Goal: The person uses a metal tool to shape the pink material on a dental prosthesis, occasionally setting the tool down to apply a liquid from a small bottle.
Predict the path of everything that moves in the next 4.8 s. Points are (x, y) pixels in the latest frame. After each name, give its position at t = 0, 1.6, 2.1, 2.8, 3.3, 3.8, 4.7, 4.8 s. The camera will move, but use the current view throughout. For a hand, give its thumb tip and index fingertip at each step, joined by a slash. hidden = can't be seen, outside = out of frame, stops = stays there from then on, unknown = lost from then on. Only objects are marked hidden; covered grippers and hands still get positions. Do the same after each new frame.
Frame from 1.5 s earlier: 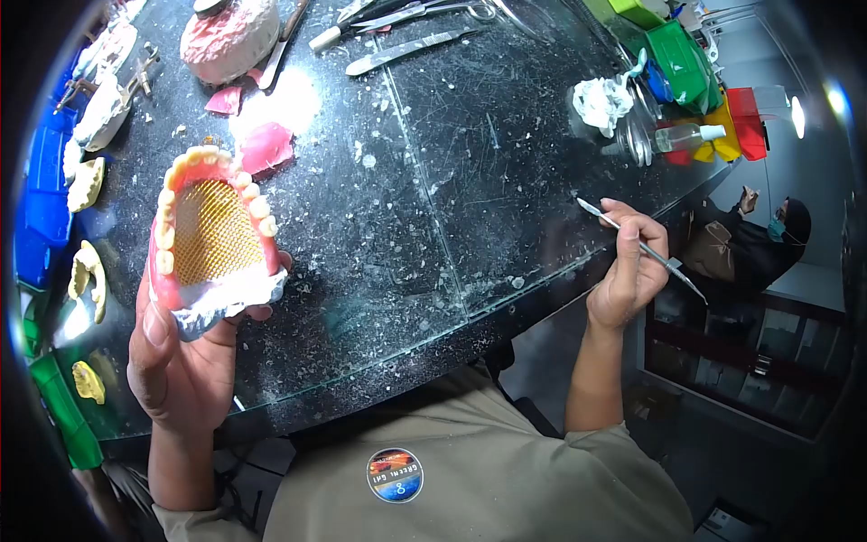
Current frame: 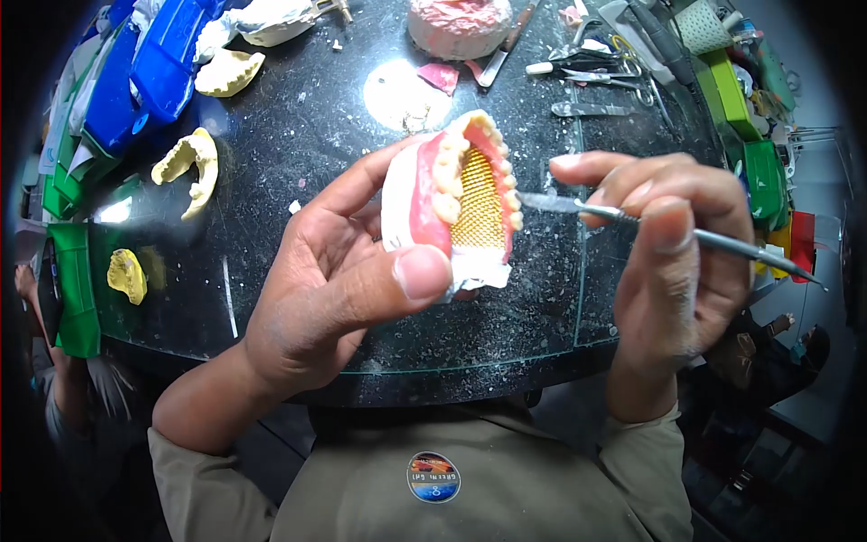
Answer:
double-ended metal wax carver: (677, 232) (645, 239) (644, 240) (657, 238) (665, 242) stops
right hand: (697, 226)/(647, 198) (612, 228)/(593, 213) (614, 228)/(595, 213) (647, 228)/(622, 209) (664, 234)/(633, 212) (667, 236)/(633, 211) (675, 242)/(639, 208) (673, 241)/(637, 209)

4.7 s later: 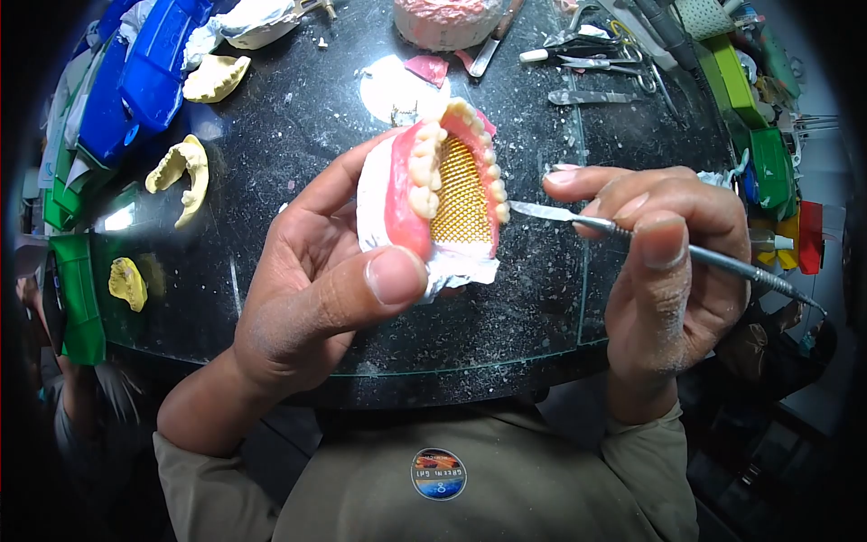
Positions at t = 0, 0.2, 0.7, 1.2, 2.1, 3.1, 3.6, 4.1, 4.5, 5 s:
pink denture with gold mesh on white cast: (436, 198) (437, 199) (437, 199) (432, 197) (425, 192) (403, 196) (403, 210) (409, 215) (413, 215) (428, 226)
double-ended metal wax carver: (672, 247) (672, 246) (673, 246) (674, 248) (675, 250) (679, 254) (734, 308) (711, 329) (710, 327) (717, 308)

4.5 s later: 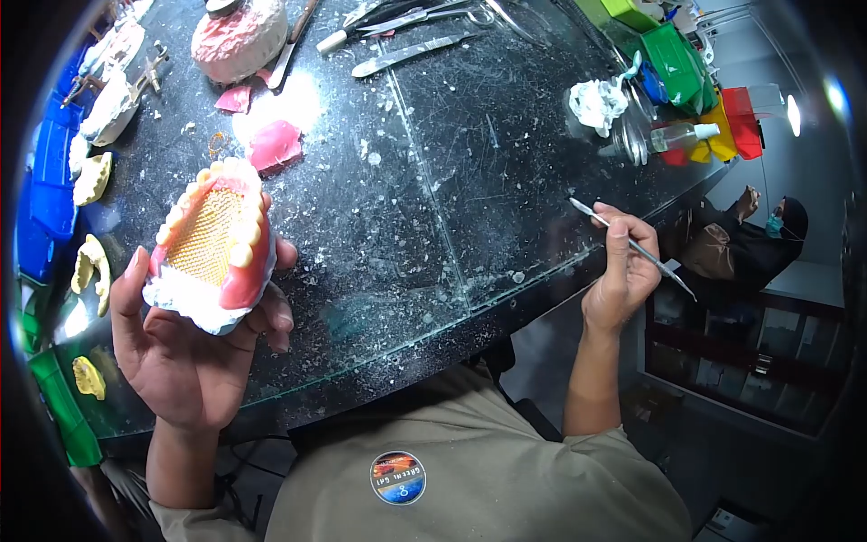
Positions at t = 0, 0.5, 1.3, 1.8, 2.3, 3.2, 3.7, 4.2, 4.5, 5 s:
pink denture with gold mesh on white cast: (211, 247) (216, 253) (203, 265) (206, 265) (206, 265) (211, 261) (221, 259) (216, 267) (229, 278) (239, 284)
double-ended metal wax carver: (634, 244) (602, 221) (233, 158) (235, 161) (237, 186) (277, 140) (644, 235) (636, 240) (631, 238) (289, 203)
left hand: (145, 242)/(230, 188) (130, 245)/(240, 200) (127, 244)/(234, 204) (126, 245)/(233, 206) (122, 242)/(237, 203) (119, 238)/(231, 204) (142, 240)/(241, 199) (138, 242)/(240, 200) (142, 244)/(254, 208) (147, 248)/(265, 226)
right hand: (620, 223)/(617, 216) (604, 212)/(581, 200) (192, 178)/(220, 159) (193, 186)/(217, 166) (191, 210)/(217, 182) (247, 149)/(275, 102) (632, 218)/(631, 211) (618, 221)/(618, 217) (618, 220)/(616, 215) (242, 226)/(296, 172)

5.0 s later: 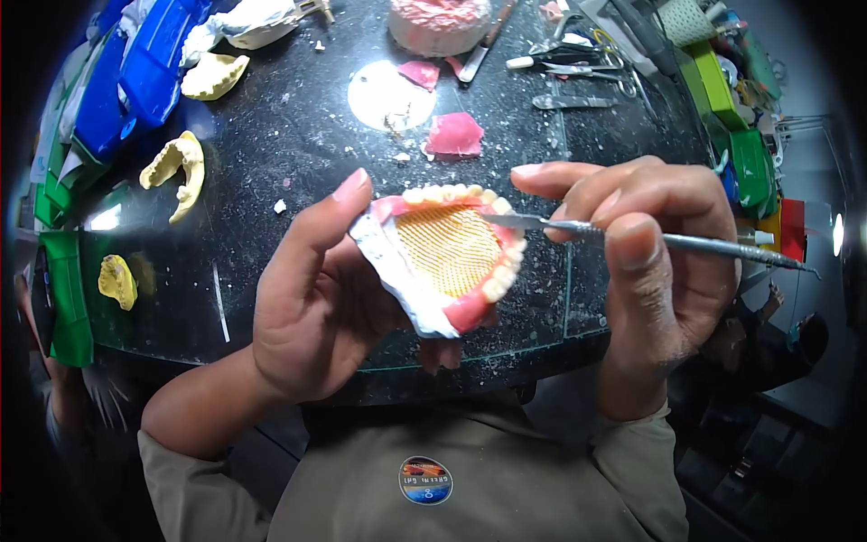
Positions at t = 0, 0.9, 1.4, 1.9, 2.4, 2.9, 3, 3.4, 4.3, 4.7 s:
pink denture with gold mesh on white cast: (439, 256) (434, 249) (433, 249) (431, 250) (432, 247) (418, 246) (414, 245) (415, 249) (439, 263) (441, 262)
double-ended metal wax carver: (653, 237) (615, 233) (614, 235) (615, 237) (724, 262) (693, 319) (693, 319) (692, 321) (693, 263) (624, 235)
left hand: (336, 177)/(470, 211) (333, 174)/(467, 207) (331, 173)/(467, 207) (330, 170)/(466, 209) (322, 167)/(455, 197) (346, 175)/(460, 197) (343, 173)/(454, 195) (341, 177)/(458, 196) (336, 174)/(473, 216) (333, 176)/(477, 217)
right hand: (653, 243)/(619, 205) (566, 225)/(561, 205) (565, 228)/(561, 208) (580, 229)/(569, 208) (730, 256)/(718, 238) (686, 303)/(689, 297) (686, 302)/(689, 297) (685, 301)/(686, 296) (712, 266)/(689, 249) (597, 226)/(579, 211)

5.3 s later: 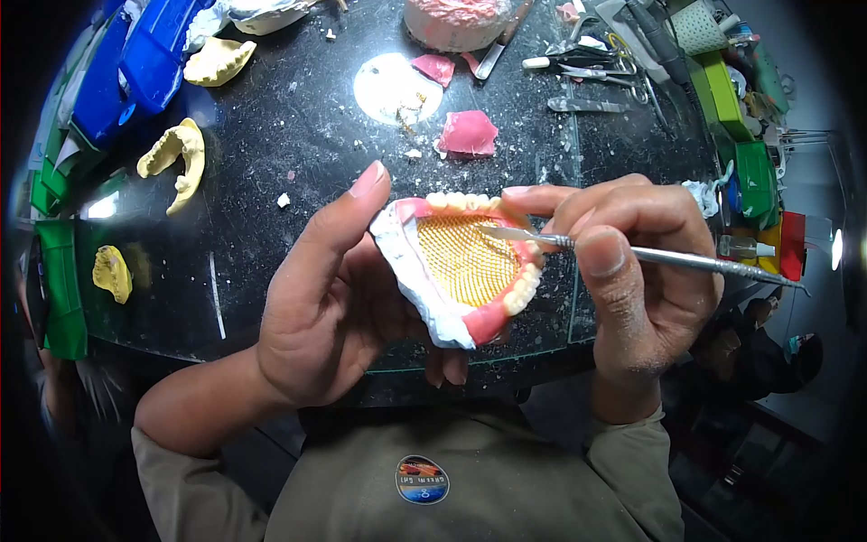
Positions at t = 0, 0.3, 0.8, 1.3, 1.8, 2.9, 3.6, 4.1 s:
pink denture with gold mesh on white cast: (457, 264) (457, 263) (455, 262) (453, 261) (454, 259) (429, 251) (439, 252) (450, 251)
double-ended metal wax carver: (645, 253) (644, 254) (643, 253) (642, 251) (682, 243) (689, 330) (694, 328) (686, 244)
left hand: (350, 175)/(496, 221) (350, 176)/(494, 221) (349, 171)/(493, 220) (347, 171)/(489, 220) (344, 174)/(481, 213) (349, 171)/(471, 204) (351, 169)/(482, 198) (337, 159)/(489, 205)
right hand: (604, 241)/(593, 224) (607, 241)/(595, 224) (605, 241)/(593, 223) (608, 242)/(592, 223) (713, 248)/(673, 214) (685, 310)/(685, 304) (695, 311)/(689, 304) (691, 242)/(646, 208)

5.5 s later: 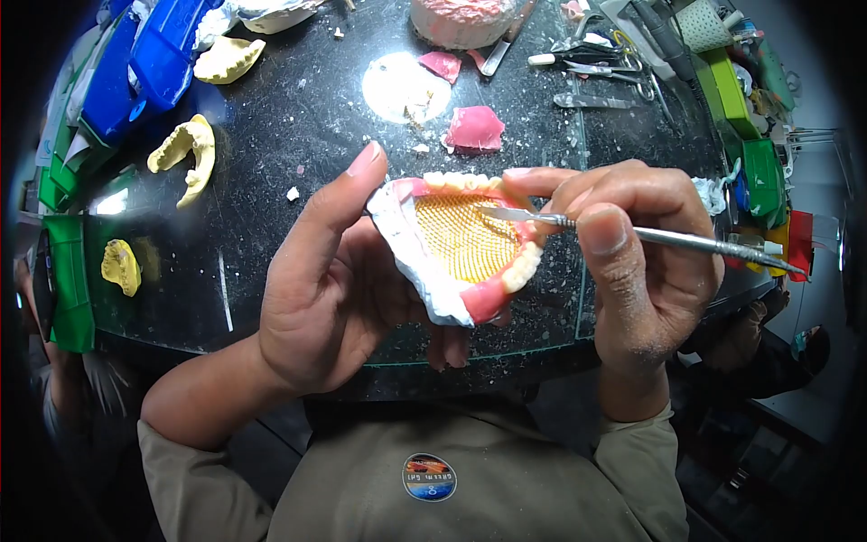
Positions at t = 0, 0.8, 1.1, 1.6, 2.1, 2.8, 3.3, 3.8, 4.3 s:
pink denture with gold mesh on white cast: (455, 244) (443, 238) (464, 243) (421, 232) (445, 238) (450, 221) (436, 207) (437, 229) (457, 227)
double-ended metal wax carver: (645, 233) (792, 268) (747, 270) (711, 281) (695, 303) outside (688, 109) (718, 314) (701, 318)
crumpled white tissue: (710, 194) (710, 194) (710, 194) (677, 250) (681, 265) hidden hidden (717, 179) (717, 179)
small white dropper bottle: hidden hidden hidden hidden hidden outside outside (712, 280) (692, 287)
left hand: (347, 155)/(493, 203) (331, 146)/(475, 186) (361, 202)/(471, 149) (335, 150)/(467, 176) (336, 148)/(491, 196) (332, 131)/(491, 195) (308, 125)/(481, 177) (347, 157)/(476, 179) (364, 167)/(499, 182)
right hand: (610, 221)/(590, 208) (802, 259)/(780, 201) (735, 226)/(744, 222) (695, 253)/(701, 252) (697, 274)/(701, 274) outside outside (704, 290)/(717, 271) (696, 302)/(705, 279)

